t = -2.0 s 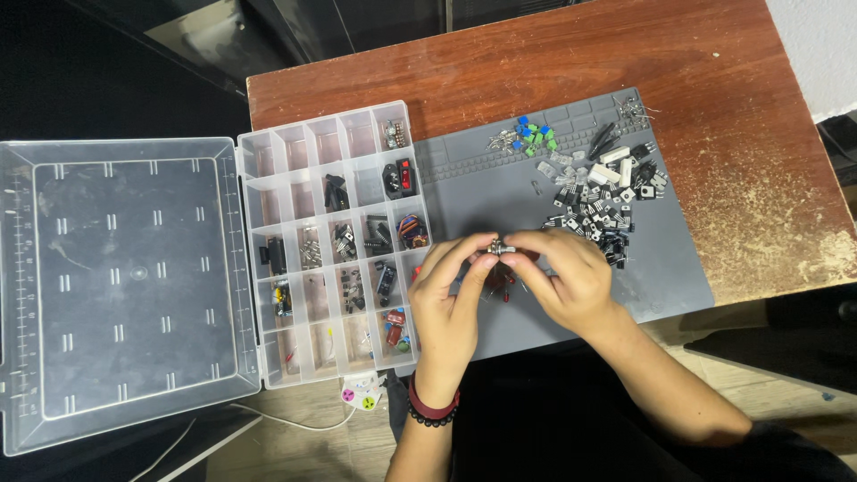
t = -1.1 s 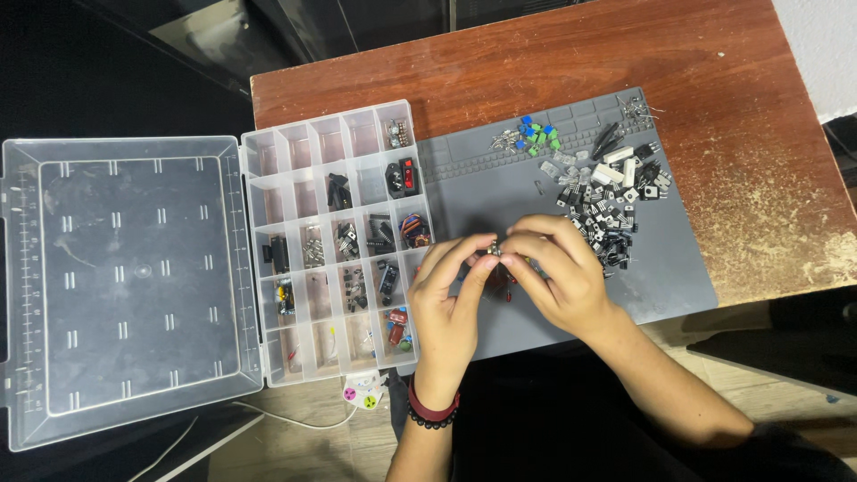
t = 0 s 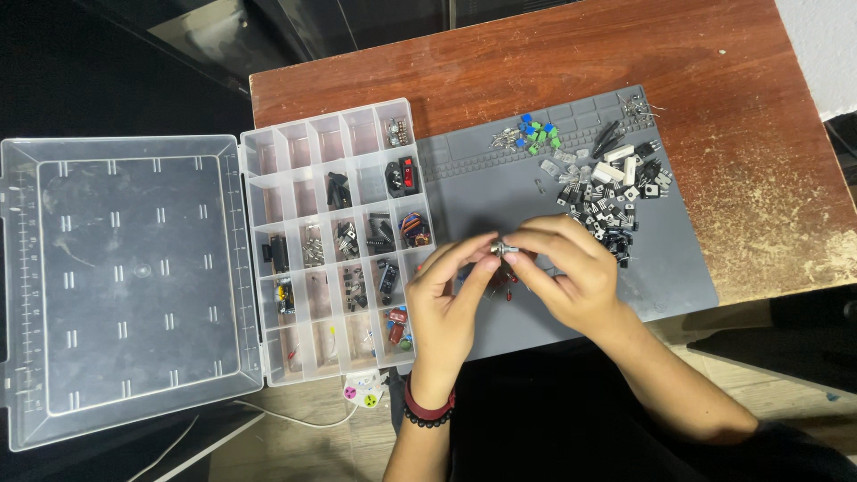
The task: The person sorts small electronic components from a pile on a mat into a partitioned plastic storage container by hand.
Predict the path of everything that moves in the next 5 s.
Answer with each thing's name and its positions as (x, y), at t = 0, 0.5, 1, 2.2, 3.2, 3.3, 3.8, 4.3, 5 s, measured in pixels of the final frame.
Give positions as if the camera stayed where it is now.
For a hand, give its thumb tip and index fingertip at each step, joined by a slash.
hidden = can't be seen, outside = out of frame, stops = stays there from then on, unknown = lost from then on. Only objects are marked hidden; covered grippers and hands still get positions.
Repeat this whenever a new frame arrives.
small metal potentiometer: (502, 248) (504, 247) (506, 248) (479, 248) (477, 247) (477, 249) (446, 241) (394, 132) (400, 130)
left hand: (494, 259)/(489, 234) (503, 262)/(496, 231) (498, 256)/(502, 240) (475, 255)/(465, 224) (474, 256)/(475, 237) (474, 259)/(474, 234) (435, 267)/(455, 257) (424, 273)/(443, 263) (444, 270)/(461, 263)
right hand: (511, 247)/(506, 239) (512, 244)/(506, 237) (510, 244)/(504, 238) (486, 247)/(483, 263) (491, 247)/(480, 241) (489, 247)/(480, 241) (454, 229)/(446, 253) (393, 128)/(397, 136) (441, 70)/(445, 76)

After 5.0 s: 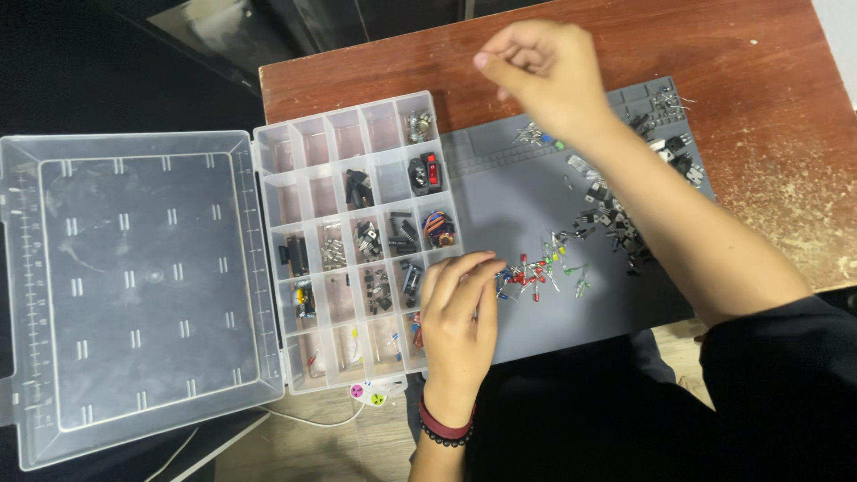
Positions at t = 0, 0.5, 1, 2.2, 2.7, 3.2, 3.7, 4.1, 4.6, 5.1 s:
tiny component with thin wire leads: hidden hidden (534, 145) (540, 145) (529, 168) (535, 170) (537, 172) (544, 172) (546, 178) (538, 176)
left hand: (483, 273)/(501, 265) (536, 270)/(555, 263) (556, 273)/(575, 268) (539, 188)/(537, 165) (529, 171)/(528, 165) (524, 175)/(532, 172) (531, 176)/(535, 174) (536, 176)/(541, 174) (545, 178)/(548, 176) (538, 177)/(537, 176)
right hand: (476, 60)/(479, 67) (540, 125)/(538, 97) (541, 149)/(533, 142) (544, 144)/(541, 138) (529, 171)/(531, 159) (552, 158)/(537, 156) (542, 168)/(541, 168) (546, 168)/(547, 165) (551, 166)/(539, 176) (538, 178)/(536, 175)

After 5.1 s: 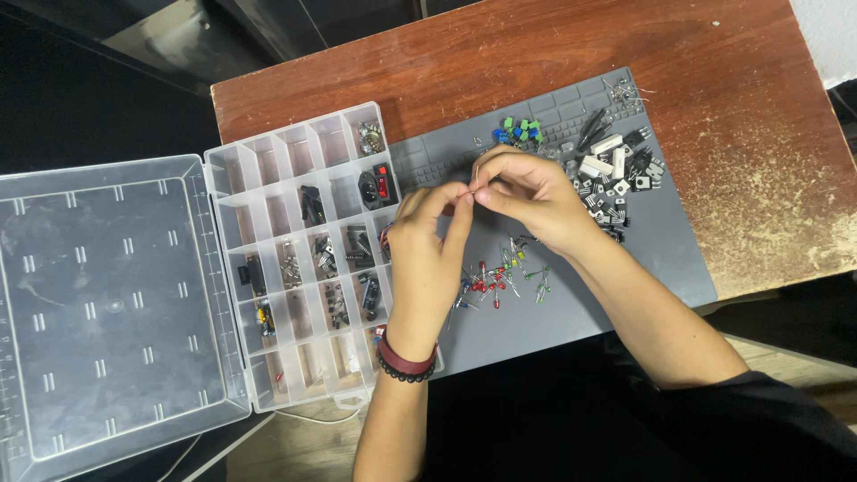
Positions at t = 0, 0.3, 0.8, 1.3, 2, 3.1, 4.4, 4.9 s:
tiny component with thin wire leads: (473, 191) (484, 189) (487, 188) (484, 187) (470, 200) (473, 206) (465, 223) (460, 225)
left hand: (467, 195)/(468, 194) (459, 195)/(471, 183) (484, 195)/(487, 180) (472, 191)/(482, 188) (461, 206)/(462, 207) (469, 214)/(473, 205) (456, 226)/(464, 221) (454, 232)/(453, 224)
right hand: (477, 191)/(476, 189) (489, 177)/(486, 178) (489, 180)/(480, 184) (491, 177)/(485, 182) (470, 195)/(468, 195) (472, 201)/(479, 217) (464, 221)/(461, 229) (462, 229)/(461, 228)

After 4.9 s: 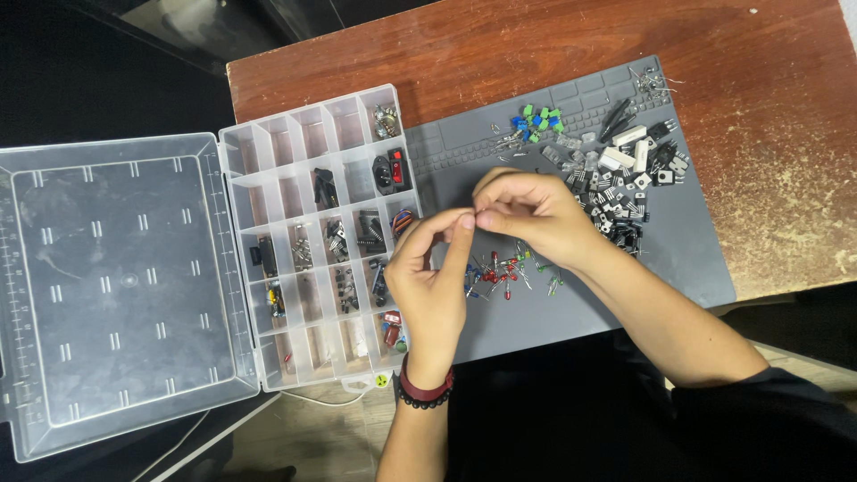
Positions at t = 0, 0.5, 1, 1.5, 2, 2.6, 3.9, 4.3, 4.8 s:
tiny component with thin wire leads: (475, 213) (482, 216) (477, 210) (478, 221) (469, 218) (477, 228) (343, 179) hidden hidden
left hand: (470, 219)/(470, 211) (481, 221)/(480, 207) (455, 222)/(461, 205) (474, 227)/(475, 217) (455, 221)/(458, 217) (474, 249)/(480, 246) (492, 302)/(497, 302) (507, 300)/(509, 301) (562, 279)/(562, 279)
right hand: (477, 217)/(476, 216) (476, 229)/(480, 234) (486, 212)/(486, 223) (481, 218)/(481, 230) (487, 210)/(477, 220) (471, 216)/(470, 220) (343, 181)/(342, 175) (381, 149)/(385, 142) (503, 156)/(506, 147)

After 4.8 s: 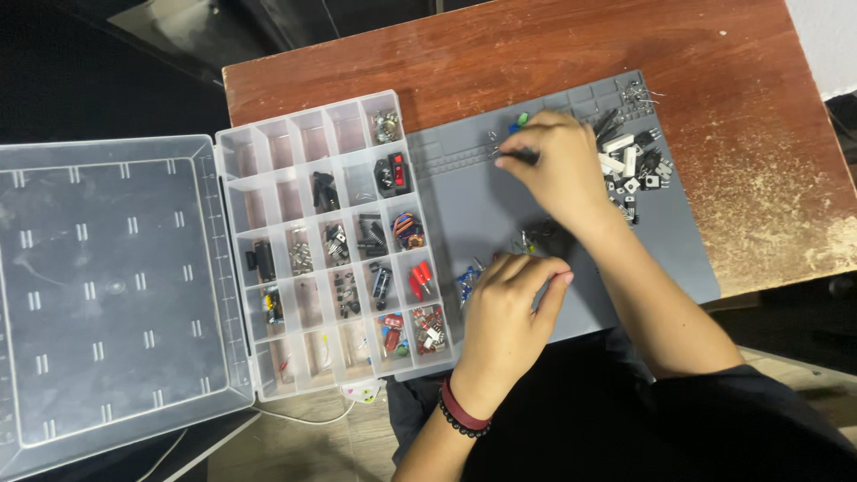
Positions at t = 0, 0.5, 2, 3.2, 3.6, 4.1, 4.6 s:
tiny dark component with wire leads: hidden (501, 157) (476, 198) (475, 202) (474, 206) (474, 199) (468, 202)
left hand: (567, 273)/(567, 273) (527, 238)/(528, 232) (471, 201)/(473, 199) (466, 206)/(476, 199) (460, 209)/(473, 201) (468, 210)/(475, 192) (462, 207)/(466, 199)
right hand: (501, 160)/(504, 151) (509, 164)/(510, 165) (481, 192)/(480, 197) (484, 197)/(477, 198) (486, 201)/(471, 202) (480, 194)/(476, 197) (475, 205)/(473, 197)

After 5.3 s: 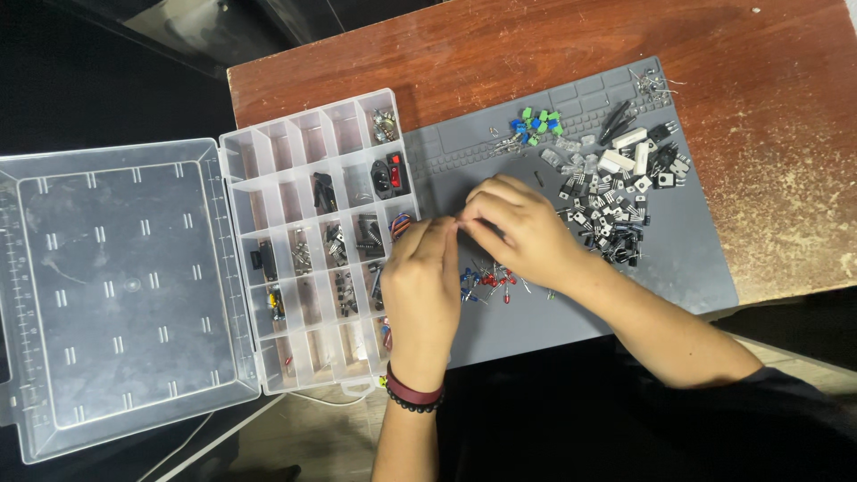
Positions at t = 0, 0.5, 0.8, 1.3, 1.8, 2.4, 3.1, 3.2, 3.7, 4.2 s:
tiny dark component with wire leads: (457, 221) (451, 224) (451, 227) (456, 236) (454, 239) (462, 227) (456, 229) (456, 228) (459, 225) (357, 209)
left hand: (449, 226)/(456, 221) (444, 227)/(448, 227) (445, 228)/(451, 224) (449, 236)/(456, 234) (446, 238)/(452, 235) (454, 228)/(462, 227) (446, 231)/(450, 226) (446, 230)/(451, 225) (449, 231)/(455, 226) (353, 214)/(351, 210)
right hand: (462, 216)/(466, 225) (461, 219)/(458, 220) (462, 219)/(456, 221) (467, 226)/(454, 228) (456, 233)/(457, 235) (467, 216)/(465, 219) (458, 225)/(459, 222) (457, 222)/(457, 221) (461, 214)/(465, 219) (508, 162)/(508, 170)

